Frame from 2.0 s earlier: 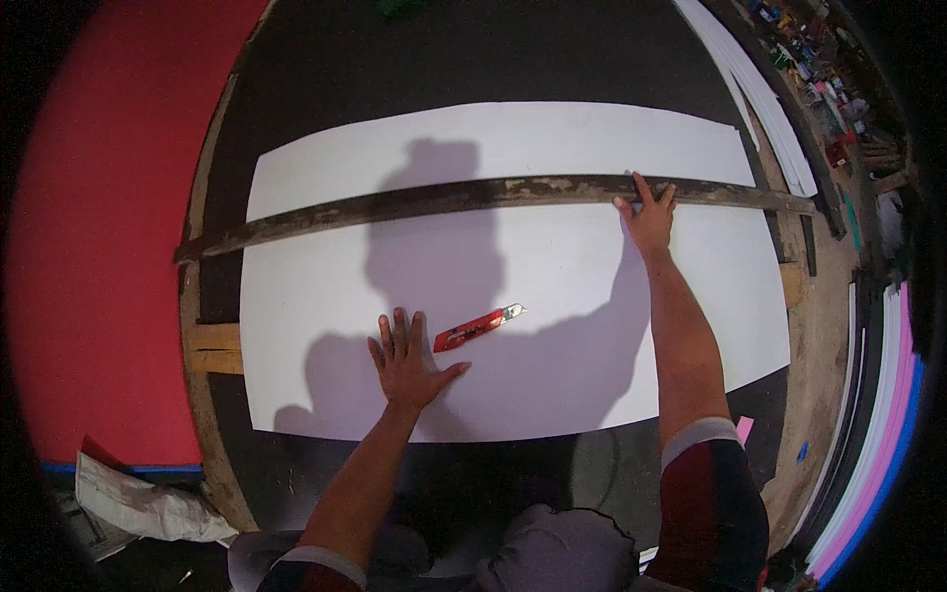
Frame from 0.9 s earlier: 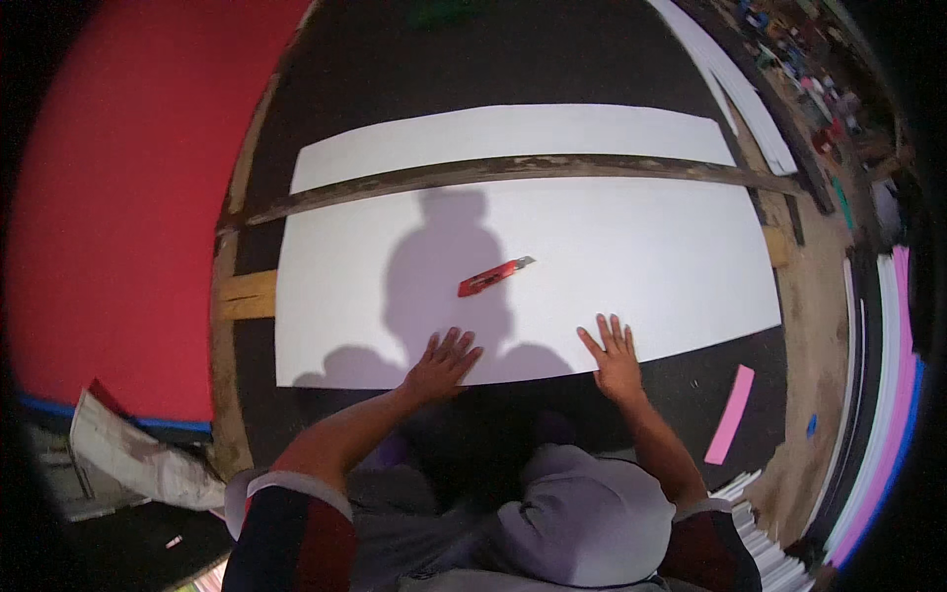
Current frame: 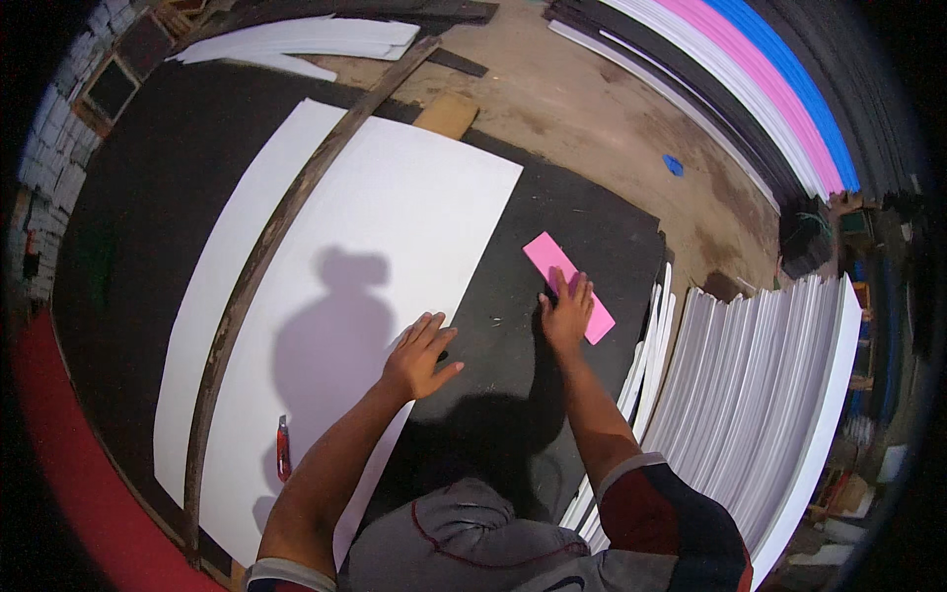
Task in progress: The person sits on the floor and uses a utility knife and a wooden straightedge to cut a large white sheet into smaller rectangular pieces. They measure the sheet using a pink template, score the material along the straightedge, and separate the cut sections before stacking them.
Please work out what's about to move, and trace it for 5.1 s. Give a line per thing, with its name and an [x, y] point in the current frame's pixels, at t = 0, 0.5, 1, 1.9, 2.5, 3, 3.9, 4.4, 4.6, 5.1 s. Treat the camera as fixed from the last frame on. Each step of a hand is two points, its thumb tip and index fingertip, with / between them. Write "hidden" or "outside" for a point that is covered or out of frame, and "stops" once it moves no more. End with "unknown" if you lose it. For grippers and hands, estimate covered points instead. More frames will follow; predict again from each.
pink rectangular foam template: [567, 286] [457, 290] [232, 380] [283, 576] [289, 575] [289, 576] [303, 556] [300, 555] [292, 555] [289, 558]
red utility knife: [283, 448] [283, 448] [283, 448] [283, 448] [283, 448] [283, 448] [283, 448] [268, 458] [245, 496] [245, 561]
left hand: [458, 366]/[451, 330] [416, 280]/[401, 260] [236, 410]/[231, 399] [317, 579]/[313, 575] [328, 576]/[321, 570] [330, 579]/[325, 573] [273, 544]/[294, 544] stops
right hand: [538, 299]/[557, 268] [465, 315]/[457, 281] [259, 317]/[262, 273] [273, 546]/[243, 536] [283, 545]/[250, 537] [285, 550]/[253, 541] [276, 486]/[265, 462] [285, 444]/[275, 425] [258, 480]/[247, 464] [252, 533]/[243, 537]

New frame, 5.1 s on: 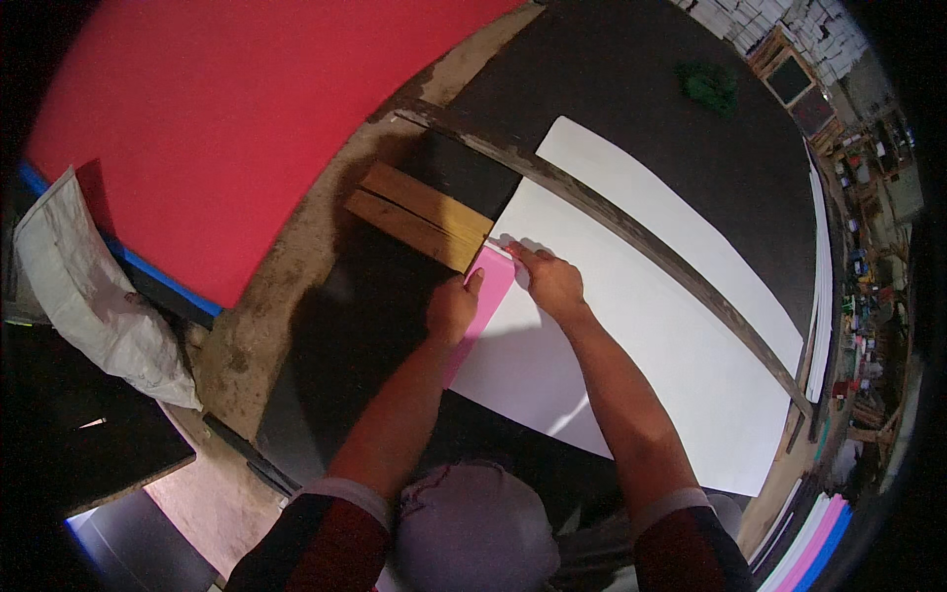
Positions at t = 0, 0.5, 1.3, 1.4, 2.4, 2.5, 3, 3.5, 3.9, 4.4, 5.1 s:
pink rectangular foam template: [482, 308] [481, 308] [479, 323] [485, 324] [735, 412] [734, 412] [734, 412] [730, 408] [756, 457] [752, 456] [739, 458]
red utility knife: [511, 255] [502, 250] [562, 285] [567, 287] [732, 454] [730, 474] [719, 489] [728, 450] [745, 480] [742, 480] [730, 475]
large white foam sheet: [629, 311] [629, 311] [629, 311] [629, 311] [629, 311] [632, 327] [658, 340] [704, 383] stops
left hand: [480, 271]/[465, 287] [479, 273]/[465, 287] [508, 327]/[492, 292] [512, 333]/[500, 297] [639, 466]/[677, 439] [629, 470]/[668, 449] [618, 460]/[657, 447] [684, 425]/[703, 395] [711, 430]/[733, 411] [712, 421]/[724, 408] [747, 452]/[746, 454]
right hand: [530, 265]/[515, 243] [518, 265]/[502, 244] [557, 291]/[559, 282] [560, 293]/[562, 284] [720, 444]/[722, 450] [721, 462]/[721, 475] [707, 472]/[700, 477] [701, 437]/[720, 428] [729, 477]/[742, 477] [721, 475]/[737, 478] [704, 470]/[719, 470]

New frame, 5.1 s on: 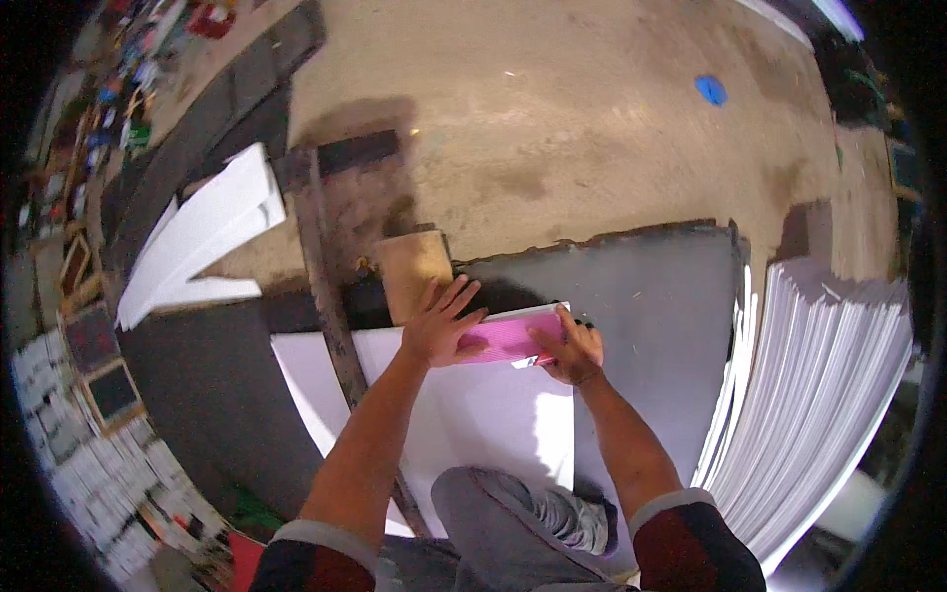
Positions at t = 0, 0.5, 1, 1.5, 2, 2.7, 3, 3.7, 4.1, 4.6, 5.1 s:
pink rectangular foam template: [500, 339] [501, 344] [502, 333] [491, 334] [490, 333] [495, 333] [497, 335] [495, 341] [495, 341] [495, 354] [625, 366]
red utility knife: [537, 361] [529, 370] [554, 335] [564, 317] [571, 318] [577, 308] [585, 323] [435, 336] [432, 332] [512, 348] [621, 378]
left hand: [484, 347]/[484, 314] [479, 352]/[477, 320] [491, 332]/[490, 293] [455, 346]/[468, 300] [447, 357]/[465, 305] [459, 324]/[472, 297] [462, 326]/[475, 297] [463, 326]/[477, 299] [461, 325]/[480, 295] [459, 329]/[473, 309] [474, 375]/[501, 349]
right hand: [543, 363]/[532, 332] [534, 372]/[525, 340] [545, 335]/[582, 321] [555, 323]/[580, 315] [565, 327]/[583, 315] [572, 320]/[585, 311] [578, 331]/[596, 331] [437, 370]/[438, 334] [430, 365]/[435, 327] [493, 346]/[494, 349] [615, 352]/[610, 352]

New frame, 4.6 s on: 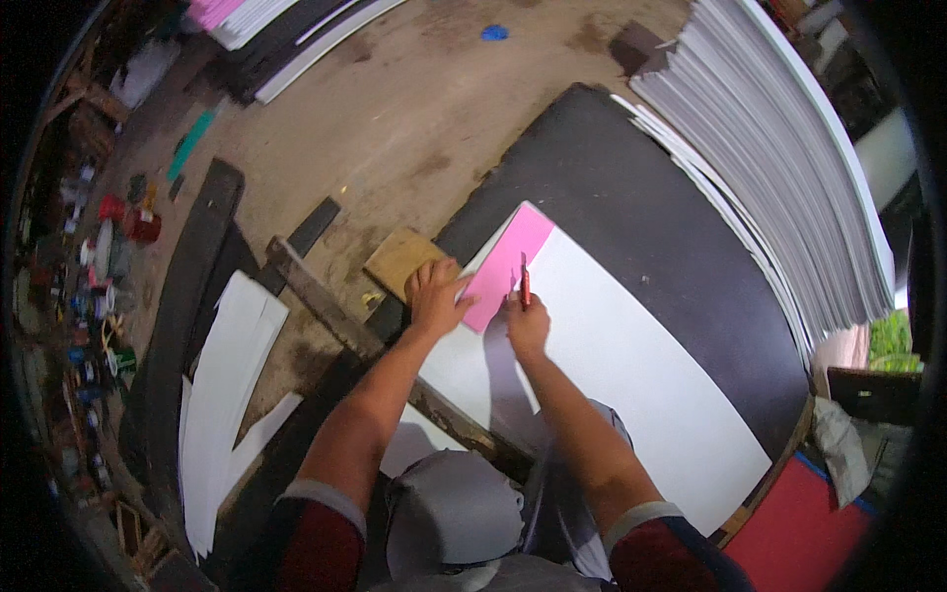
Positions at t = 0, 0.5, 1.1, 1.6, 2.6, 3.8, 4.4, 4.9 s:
pink rectangular foam template: [505, 266] [603, 211] [632, 198] stops
red utility knife: [525, 286] [619, 238] [554, 282] [590, 371] [620, 487] [654, 484] [663, 485] [661, 488]
long dark wooden straightedge: [429, 403] [429, 403] [429, 403] [429, 403] [553, 435] [617, 457] [614, 456] [604, 458]
left hand: [474, 297]/[470, 274] [516, 325]/[517, 289] [501, 320]/[503, 283] [488, 289]/[494, 257] [515, 425]/[540, 404] [509, 397]/[535, 375] [505, 395]/[530, 375] [501, 400]/[524, 378]
right hand: [511, 294]/[516, 302] [595, 225]/[594, 231] [562, 300]/[567, 290] [599, 391]/[605, 380] [622, 497]/[642, 480] [641, 495]/[667, 480] stops

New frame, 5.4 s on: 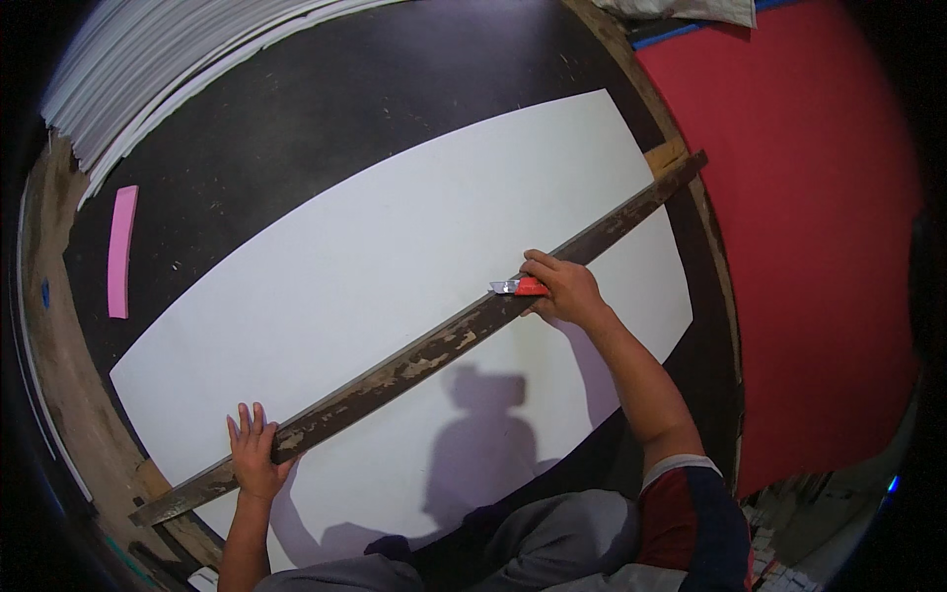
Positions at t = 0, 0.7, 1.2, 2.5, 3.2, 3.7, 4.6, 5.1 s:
red utility knife: [524, 286] [531, 285] [538, 298] [383, 349] [360, 342] [356, 334] [206, 471] [202, 475]
long dark wooden straightedge: [435, 349] [438, 347] [431, 365] [363, 403] [292, 441] [282, 448] [264, 451] [253, 455]
left hand: [288, 459]/[272, 428] [257, 409]/[221, 391] [279, 423]/[237, 400] [293, 412]/[256, 390] [182, 500]/[200, 507] stops
right hand: [532, 307]/[527, 271] [524, 310]/[528, 263] [522, 312]/[563, 284] [398, 349]/[387, 314] [375, 349]/[359, 317] [368, 342]/[355, 312] [218, 472]/[211, 460] [211, 478]/[212, 467]

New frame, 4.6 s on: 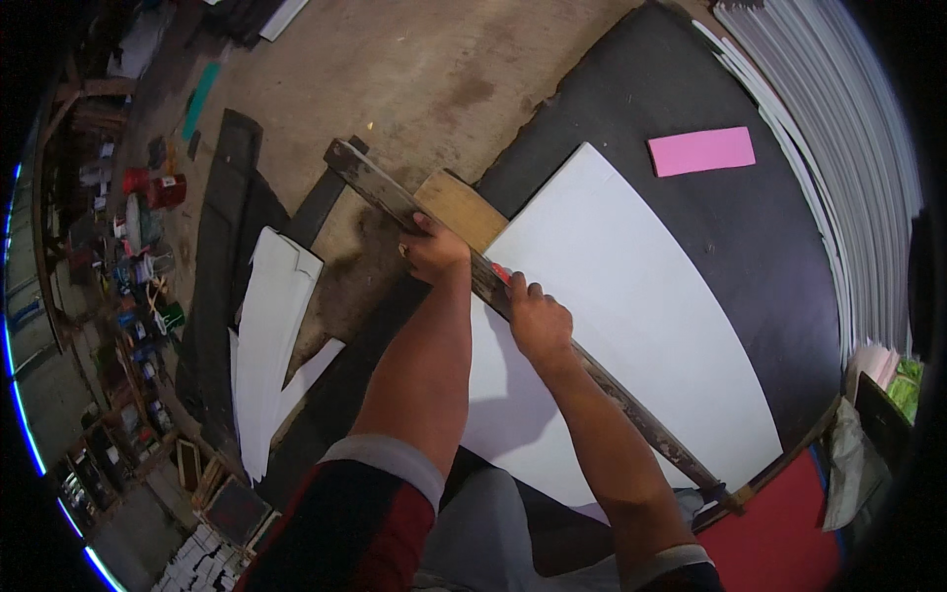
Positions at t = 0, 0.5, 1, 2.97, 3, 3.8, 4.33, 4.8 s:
red utility knife: [502, 275] [492, 269] [569, 342] [657, 431] [658, 431] [685, 457] [710, 480] [719, 491]
long dark wooden straightedge: [574, 355] [566, 346] [555, 351] hidden hidden [636, 432] [634, 437] [629, 440]
right hand: [520, 302]/[520, 280] [506, 291]/[511, 282] [584, 366]/[588, 360] [662, 444]/[663, 439] [662, 443]/[664, 439] [691, 467]/[691, 464] [713, 490]/[714, 481] [724, 500]/[727, 491]

